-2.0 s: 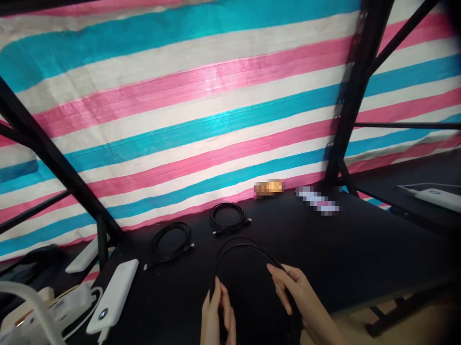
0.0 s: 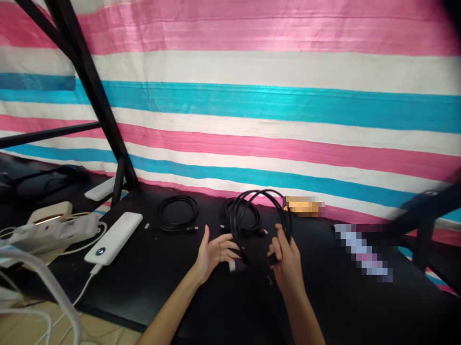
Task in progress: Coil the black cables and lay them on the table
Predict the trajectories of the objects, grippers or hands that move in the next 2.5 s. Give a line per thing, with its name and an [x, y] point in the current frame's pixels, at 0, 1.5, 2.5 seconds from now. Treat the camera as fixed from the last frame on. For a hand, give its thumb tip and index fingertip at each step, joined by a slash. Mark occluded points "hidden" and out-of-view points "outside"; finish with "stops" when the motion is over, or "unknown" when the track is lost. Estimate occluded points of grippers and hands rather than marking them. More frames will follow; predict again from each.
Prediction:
coiled black cable: [261, 228] [232, 219] [245, 219]
left hand: [209, 224]/[239, 237] [238, 247]/[227, 245] [238, 223]/[224, 214]
right hand: [278, 228]/[274, 224] [245, 228]/[243, 217] [254, 224]/[255, 223]

